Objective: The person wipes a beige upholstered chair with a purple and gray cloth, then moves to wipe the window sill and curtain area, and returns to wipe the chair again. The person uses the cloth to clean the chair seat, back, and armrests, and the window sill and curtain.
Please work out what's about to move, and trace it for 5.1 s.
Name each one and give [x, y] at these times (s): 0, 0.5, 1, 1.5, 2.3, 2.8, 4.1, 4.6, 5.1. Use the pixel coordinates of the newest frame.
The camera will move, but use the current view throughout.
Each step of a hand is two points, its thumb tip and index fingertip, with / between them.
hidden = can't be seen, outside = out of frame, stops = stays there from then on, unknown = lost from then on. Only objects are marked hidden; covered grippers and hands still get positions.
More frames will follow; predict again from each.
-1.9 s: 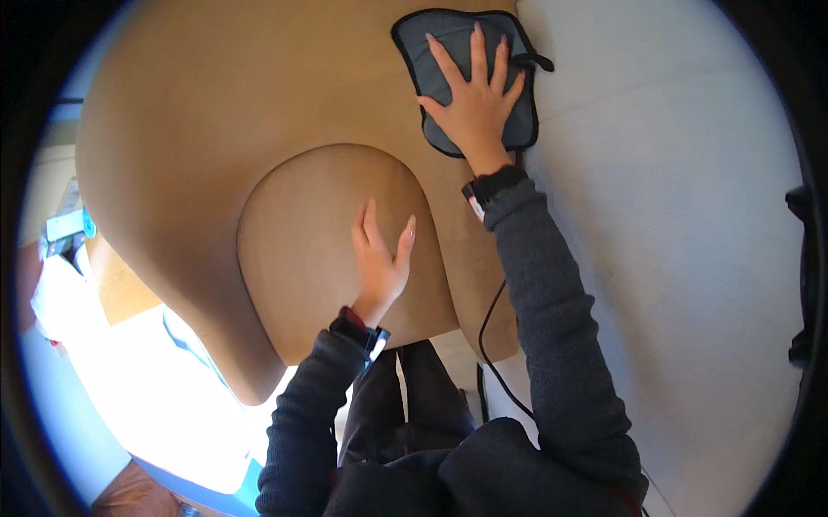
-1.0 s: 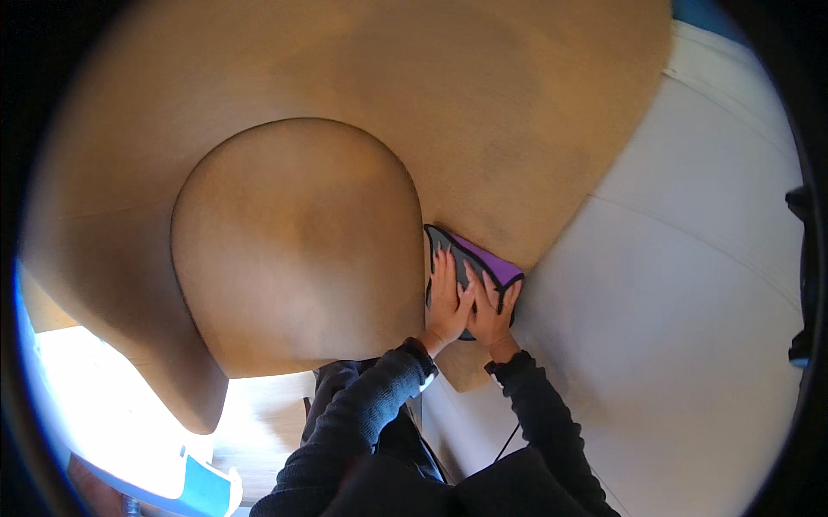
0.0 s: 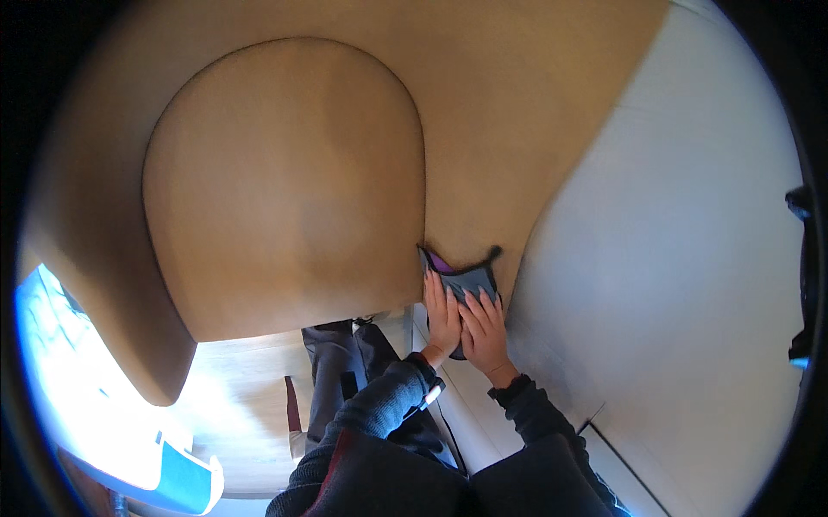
purple and gray cloth: [463, 291] [486, 202] [460, 258] [421, 264] [481, 308] [463, 317] [418, 269] [321, 226] [328, 223]
left hand: [453, 291]/[437, 267] [508, 218]/[510, 182] [456, 268]/[436, 235] [451, 274]/[438, 251] [436, 320]/[447, 291] [362, 290]/[386, 279] [348, 296]/[358, 288] stops
right hand: [461, 324]/[460, 299] [484, 238]/[513, 210] [462, 297]/[466, 264] [425, 316]/[424, 289] [461, 294]/[497, 283] [455, 321]/[459, 302] [416, 271]/[434, 254] [325, 214]/[344, 210] [339, 216]/[335, 207]

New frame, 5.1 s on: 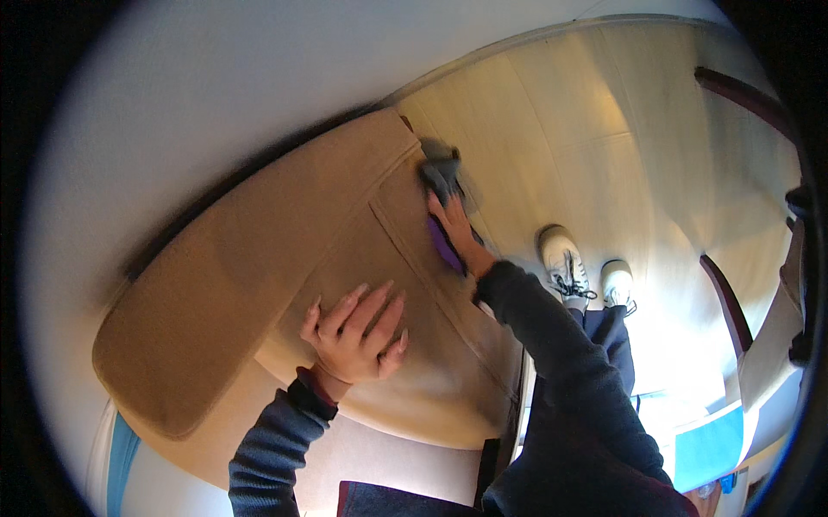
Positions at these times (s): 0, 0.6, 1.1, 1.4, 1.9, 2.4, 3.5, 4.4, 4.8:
purple and gray cloth: [446, 207] [449, 303] [407, 275] [444, 338] [499, 361] [500, 364] [515, 346] [471, 339] [508, 399]
left hand: [399, 333]/[400, 302] [386, 305]/[379, 270] [427, 377]/[383, 353] [428, 367]/[394, 346] [442, 364]/[414, 340] [438, 368]/[400, 345] [427, 382]/[417, 358] [421, 346]/[399, 324] [493, 424]/[505, 402]
right hand: [420, 210]/[432, 193] [427, 312]/[428, 271] [382, 301]/[363, 271] [416, 350]/[410, 306] [473, 359]/[482, 333] [470, 371]/[471, 344] [496, 335]/[500, 318] [457, 363]/[449, 322] [491, 417]/[488, 391]

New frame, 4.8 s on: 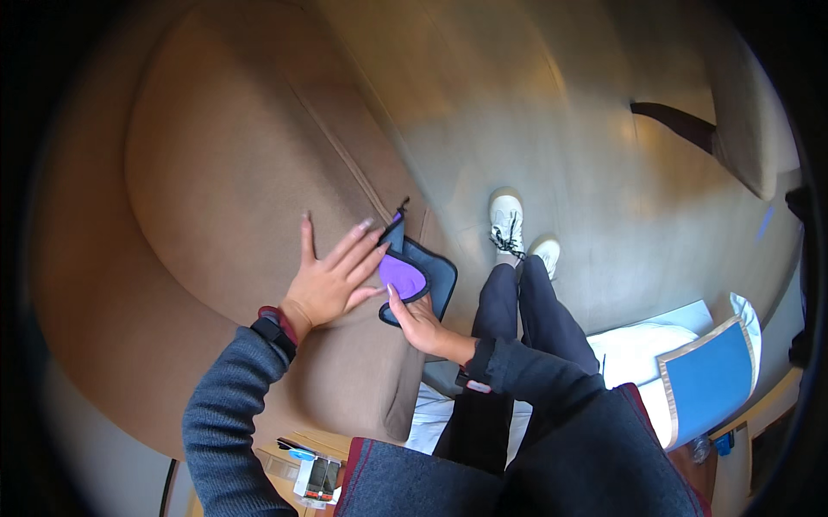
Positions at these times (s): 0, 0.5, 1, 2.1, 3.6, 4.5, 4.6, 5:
purple and gray cloth: [414, 277] [422, 261] [433, 214] [355, 392] [399, 316] [306, 344] [275, 352] [282, 323]
left hand: [381, 286]/[389, 244] [367, 297]/[376, 268] [364, 301]/[368, 271] [346, 405]/[314, 390] [357, 413]/[334, 420] [274, 411]/[260, 403] [273, 409]/[262, 400] [281, 403]/[273, 391]
right hand: [392, 300]/[387, 271] [404, 283]/[397, 266] [423, 221]/[420, 212] [379, 421]/[345, 417] [432, 377]/[421, 336] [330, 382]/[327, 370] [303, 385]/[288, 371] [304, 345]/[293, 336]

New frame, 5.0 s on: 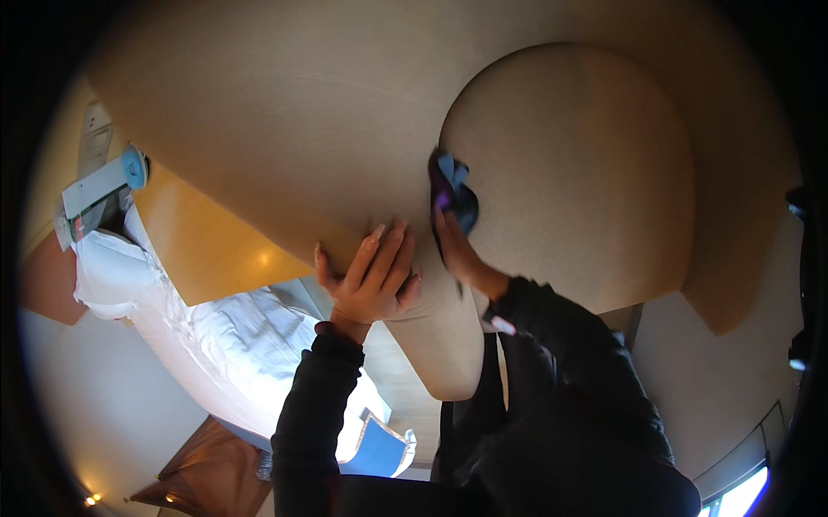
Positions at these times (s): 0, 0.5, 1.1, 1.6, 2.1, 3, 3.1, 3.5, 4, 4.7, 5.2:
purple and gray cloth: [452, 196] [385, 61] [253, 56] [212, 27] [408, 229] [402, 266] [400, 271] [446, 345] [482, 340] [627, 230] [597, 139]
left hand: [412, 271]/[409, 240] [422, 255]/[424, 226] [373, 326]/[366, 316] [335, 342]/[334, 336] [373, 358]/[373, 352] [458, 397]/[457, 391] [466, 389]/[461, 383] [480, 383]/[474, 375] [462, 387]/[463, 380] [475, 343]/[474, 336] [551, 226]/[522, 197]
right hand: [431, 231]/[427, 201] [354, 136]/[345, 110] [203, 103]/[170, 75] [187, 95]/[163, 56] [423, 267]/[396, 232] [424, 284]/[383, 264] [428, 295]/[389, 276] [458, 369]/[449, 359] [518, 332]/[478, 345] [625, 235]/[615, 198] [572, 153]/[574, 120]

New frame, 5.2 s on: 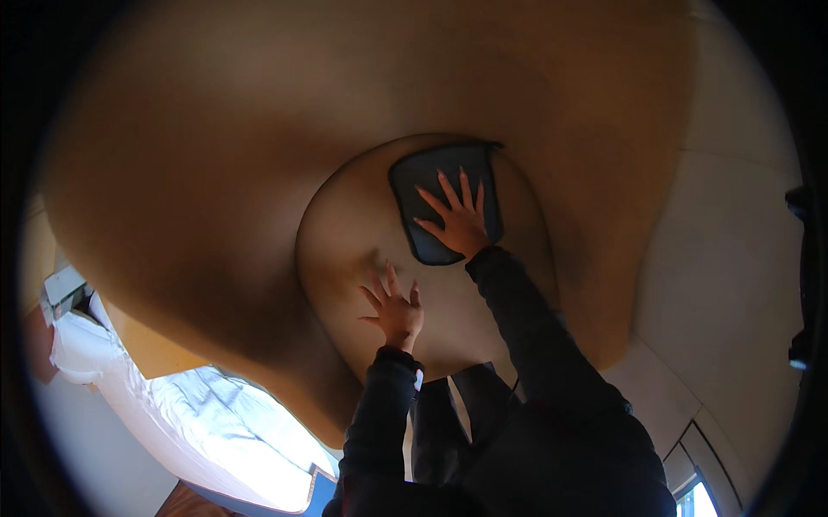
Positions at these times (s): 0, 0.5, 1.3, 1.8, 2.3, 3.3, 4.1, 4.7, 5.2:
purple and gray cloth: [445, 200] [480, 227] [407, 184] [381, 233] [367, 257] [368, 262] [498, 307] [522, 289] [393, 296]
left hand: [416, 286]/[385, 266] [431, 278]/[381, 252] [403, 321]/[376, 303] [403, 322]/[363, 314] [427, 325]/[366, 312] [422, 349]/[405, 329] [459, 355]/[442, 329] [464, 355]/[436, 323] [359, 374]/[329, 360]
right hand: [422, 219]/[420, 189] [462, 247]/[462, 221] [380, 217]/[378, 184] [358, 266]/[351, 233] [368, 304]/[349, 279] [358, 300]/[351, 274] [482, 330]/[483, 308] [510, 300]/[523, 278] [365, 318]/[361, 298]

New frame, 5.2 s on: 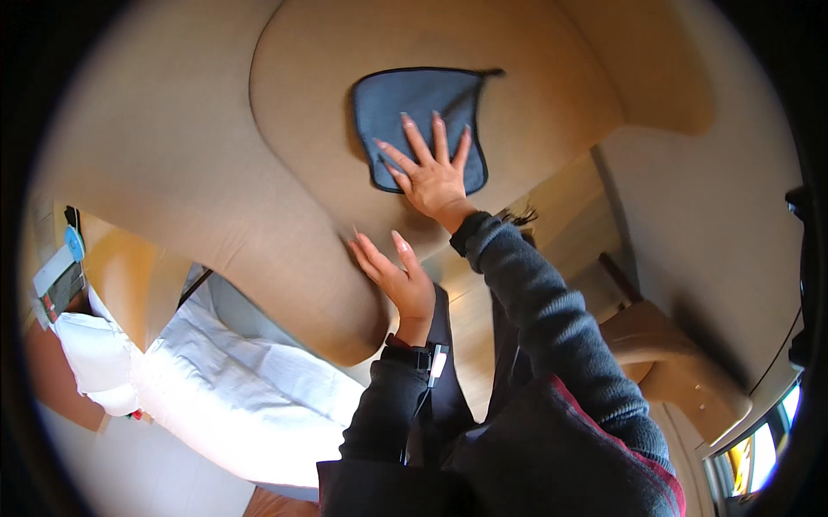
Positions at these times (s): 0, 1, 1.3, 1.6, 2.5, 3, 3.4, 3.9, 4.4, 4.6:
purple and gray cloth: [420, 129] [571, 115] [558, 128] [438, 218] [266, 396] [320, 274] [329, 267] [217, 218] [260, 219] [248, 191]
left hand: [401, 240]/[357, 234] [482, 172]/[456, 134] [489, 170]/[460, 133] [461, 201]/[432, 173] [220, 387]/[254, 373] [341, 300]/[347, 271] [378, 302]/[348, 275] [237, 221]/[207, 205] [282, 228]/[241, 210] [259, 200]/[231, 180]
right hand: [393, 171]/[381, 142] [547, 110]/[577, 100] [522, 131]/[553, 118] [407, 239]/[422, 210] [304, 435]/[284, 416] [371, 317]/[358, 310] [373, 313]/[369, 312] [358, 315]/[352, 312] [325, 301]/[304, 294] [325, 302]/[310, 296]

